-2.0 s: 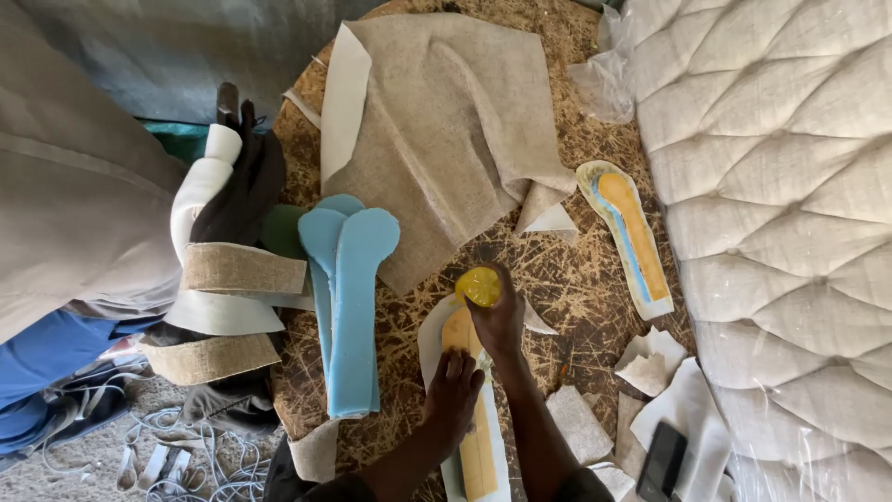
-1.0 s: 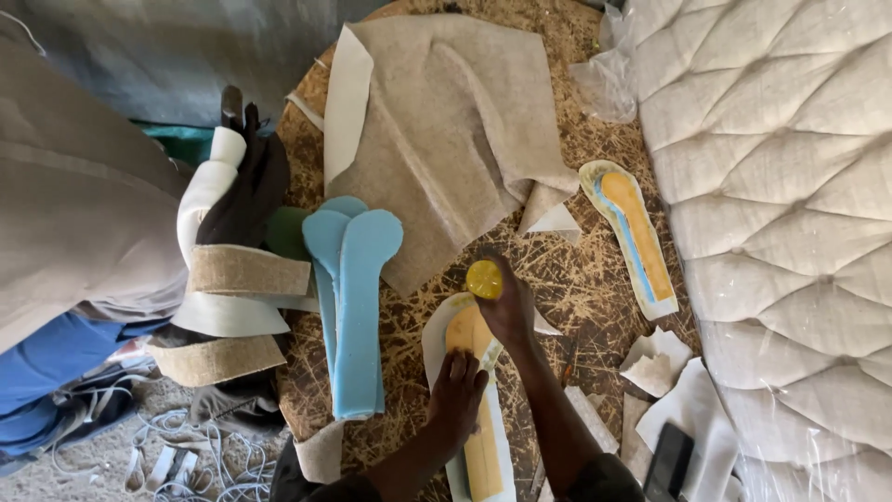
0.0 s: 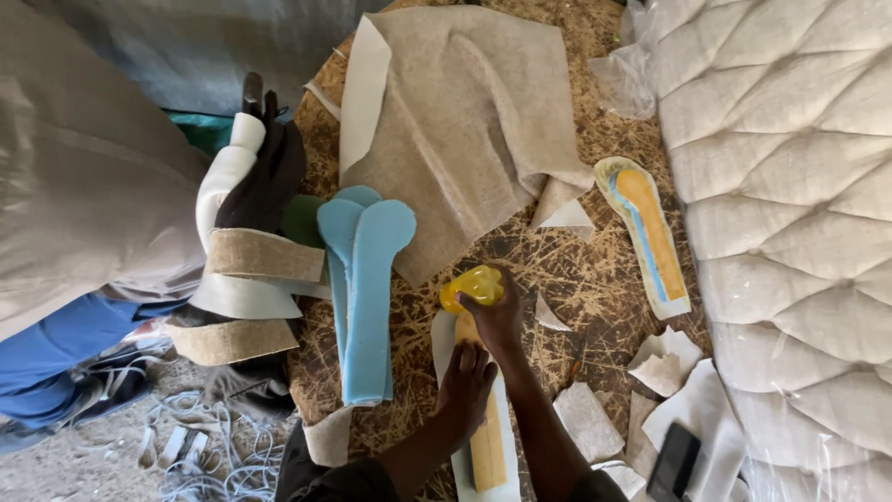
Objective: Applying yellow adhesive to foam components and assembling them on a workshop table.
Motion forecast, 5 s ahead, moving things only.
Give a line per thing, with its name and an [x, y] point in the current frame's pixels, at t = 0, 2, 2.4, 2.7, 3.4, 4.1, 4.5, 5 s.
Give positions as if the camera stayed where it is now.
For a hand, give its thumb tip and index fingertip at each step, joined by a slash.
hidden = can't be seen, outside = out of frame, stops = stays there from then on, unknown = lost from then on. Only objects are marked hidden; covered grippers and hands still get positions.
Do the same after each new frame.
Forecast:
yellow adhesive bottle: [474, 287] [481, 305] [482, 301] [499, 299] [558, 375] [455, 387] [449, 378] [441, 380]
left hand: [484, 422]/[485, 366] [488, 400]/[499, 360] [487, 396]/[495, 353] [494, 384]/[498, 358] [475, 335]/[484, 308] [480, 327]/[485, 331] [500, 335]/[488, 316] [498, 335]/[487, 310]
right hand: [456, 294]/[484, 268] [464, 311]/[488, 288] [464, 305]/[493, 283] [477, 304]/[515, 284] [571, 382]/[566, 373] [437, 396]/[469, 361] [438, 390]/[463, 354] [431, 396]/[457, 356]

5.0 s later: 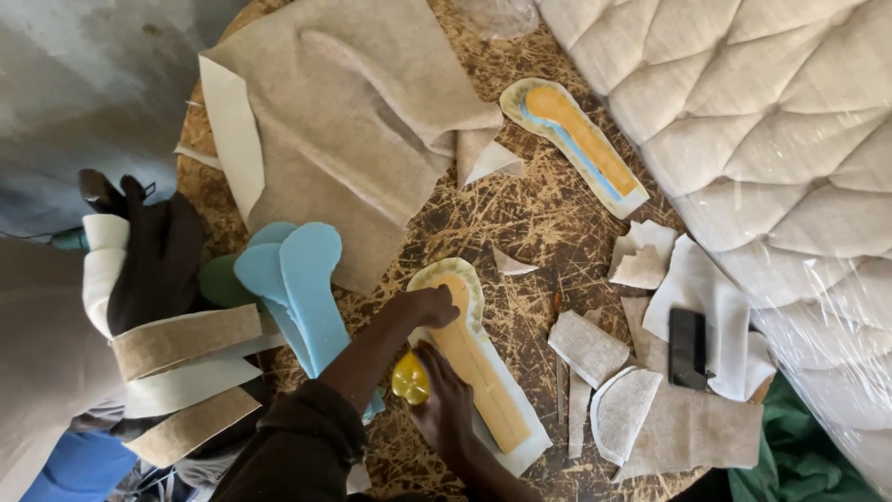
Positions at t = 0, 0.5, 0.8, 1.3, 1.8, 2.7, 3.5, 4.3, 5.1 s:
yellow adhesive bottle: [411, 376] [394, 363] [430, 377] [434, 386] [449, 387] [429, 345] [455, 349] [470, 405] [467, 405]
left hand: [457, 309]/[442, 288] [458, 309]/[441, 284] [457, 311]/[441, 284] [455, 306]/[439, 284] [458, 309]/[439, 285] [462, 294]/[441, 297] [464, 297]/[444, 293] [459, 313]/[441, 305] [467, 333]/[446, 313]
right hand: [410, 394]/[414, 349] [400, 381]/[399, 332] [420, 397]/[435, 348] [425, 406]/[437, 355] [429, 404]/[449, 358] [416, 362]/[438, 323] [438, 368]/[462, 330] [459, 422]/[463, 380] [454, 421]/[471, 382]

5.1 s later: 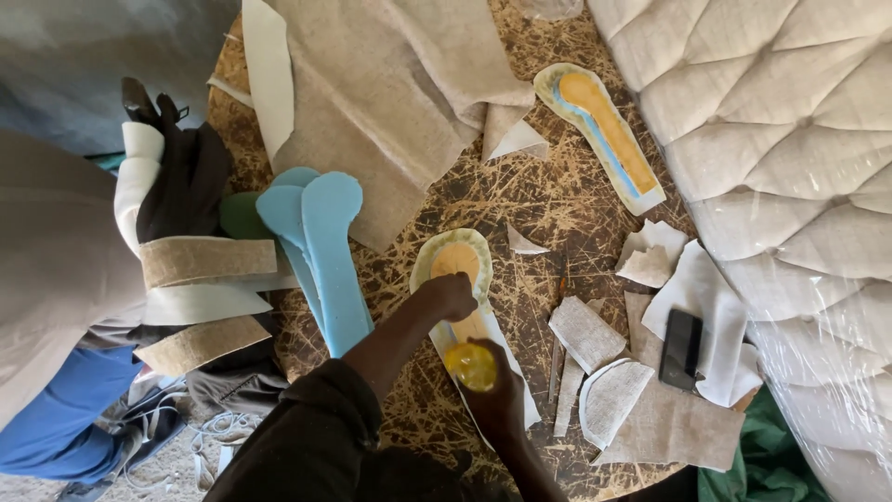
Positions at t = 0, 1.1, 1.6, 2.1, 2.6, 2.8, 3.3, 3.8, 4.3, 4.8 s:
yellow adhesive bottle: [470, 364] [498, 415] [512, 437] [482, 421] [447, 360] [478, 406] [529, 464] [504, 448] [526, 467] [524, 468]
left hand: [475, 300]/[456, 280] [467, 320]/[470, 288] [471, 333]/[468, 300] [458, 308]/[462, 294] [449, 301]/[468, 263] [455, 302]/[469, 267] [469, 330]/[479, 284] [463, 342]/[475, 294] stops
right hand: [455, 378]/[476, 342] [474, 427]/[504, 391] [491, 445]/[518, 410] [469, 435]/[484, 391] [447, 380]/[454, 339] [463, 422]/[481, 376] [506, 469]/[540, 442] [491, 460]/[516, 433] [506, 473]/[538, 448] [506, 475]/[538, 449]

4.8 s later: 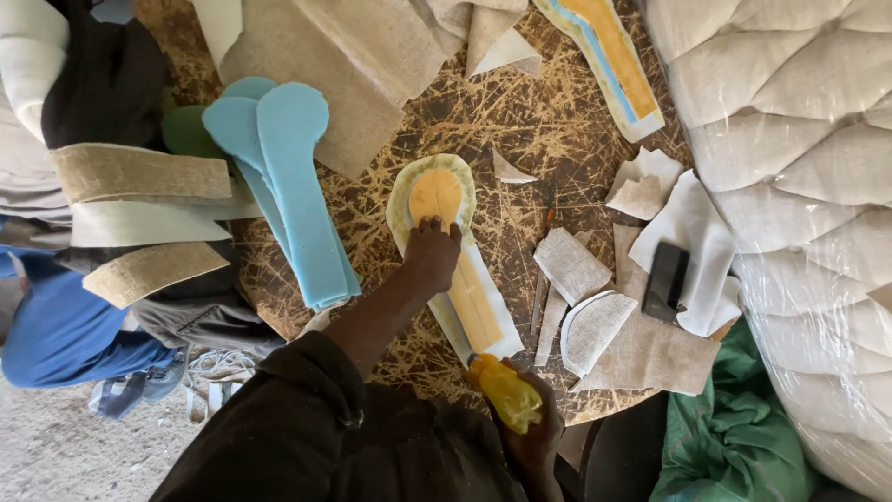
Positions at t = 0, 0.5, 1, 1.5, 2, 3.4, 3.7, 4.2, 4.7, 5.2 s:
yellow adhesive bottle: [503, 392] [514, 397] [500, 390] [497, 379] [530, 376] [526, 374] [531, 371] [524, 257] [523, 245] [508, 221]
left hand: [443, 277]/[455, 222] [444, 276]/[455, 222] [442, 276]/[451, 230] [442, 271]/[451, 239] [476, 312]/[452, 236] [477, 314]/[452, 236] stops
right hand: [484, 399]/[517, 373] [490, 403]/[525, 378] [483, 395]/[514, 372] [476, 386]/[508, 360] [511, 378]/[547, 360] [510, 371]/[540, 356] [513, 370]/[544, 353] [501, 256]/[539, 229] [498, 253]/[527, 221] [491, 234]/[514, 197]

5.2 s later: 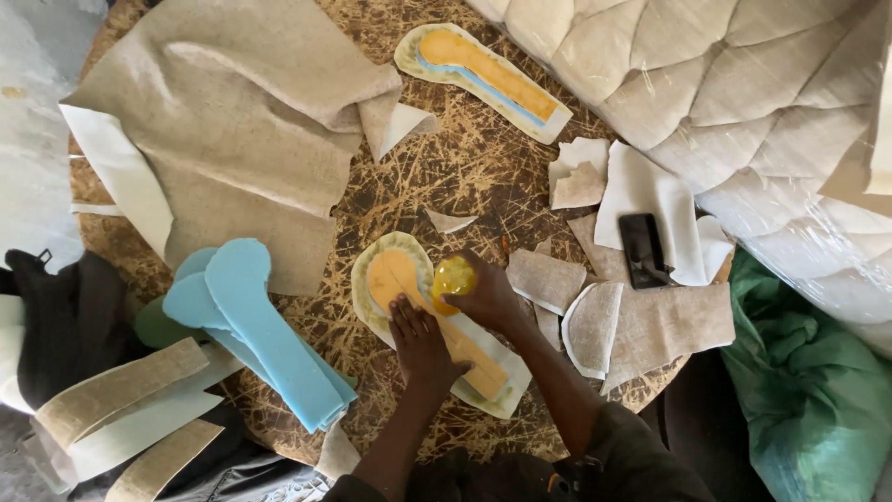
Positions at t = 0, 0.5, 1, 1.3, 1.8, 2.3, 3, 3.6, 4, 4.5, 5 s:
yellow adhesive bottle: [453, 280] [476, 307] [492, 323] [492, 321] [525, 354] [529, 359] [527, 354] [507, 339] [541, 384] [543, 378] [549, 375]
right hand: [443, 299]/[449, 256] [468, 321]/[465, 276] [483, 340]/[483, 295] [482, 343]/[485, 297] [513, 369]/[509, 331] [523, 377]/[519, 337] [517, 373]/[519, 330] [490, 355]/[501, 310] [523, 400]/[537, 360] [527, 390]/[552, 359] [535, 383]/[566, 357]

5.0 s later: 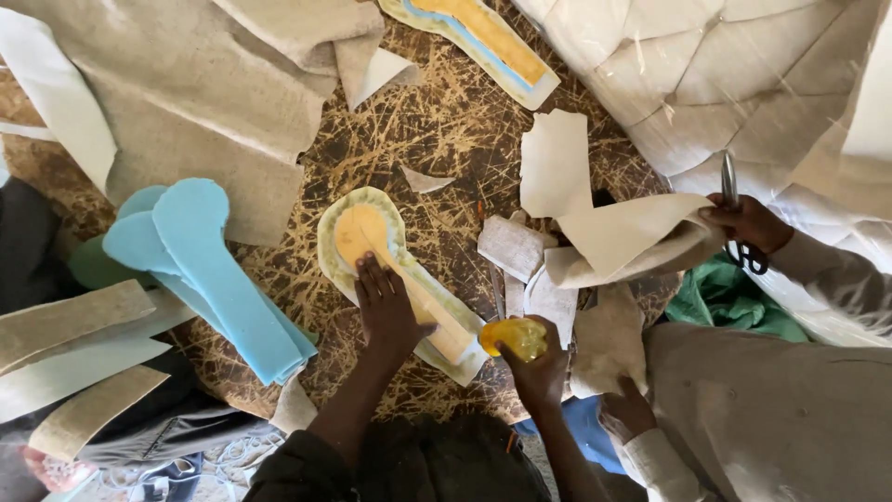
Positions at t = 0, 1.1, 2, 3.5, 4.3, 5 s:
yellow adhesive bottle: [511, 337] [514, 347] [504, 361] [467, 335] [402, 266] [379, 239]
left hand: [437, 328]/[384, 264] [438, 329]/[386, 269] [441, 328]/[387, 268] [416, 312]/[383, 265] [400, 308]/[372, 277] [399, 310]/[371, 284]
right hand: [496, 344]/[529, 321] [497, 347]/[532, 326] [491, 363]/[523, 344] [452, 344]/[479, 312] [385, 279]/[412, 242] [364, 256]/[383, 215]

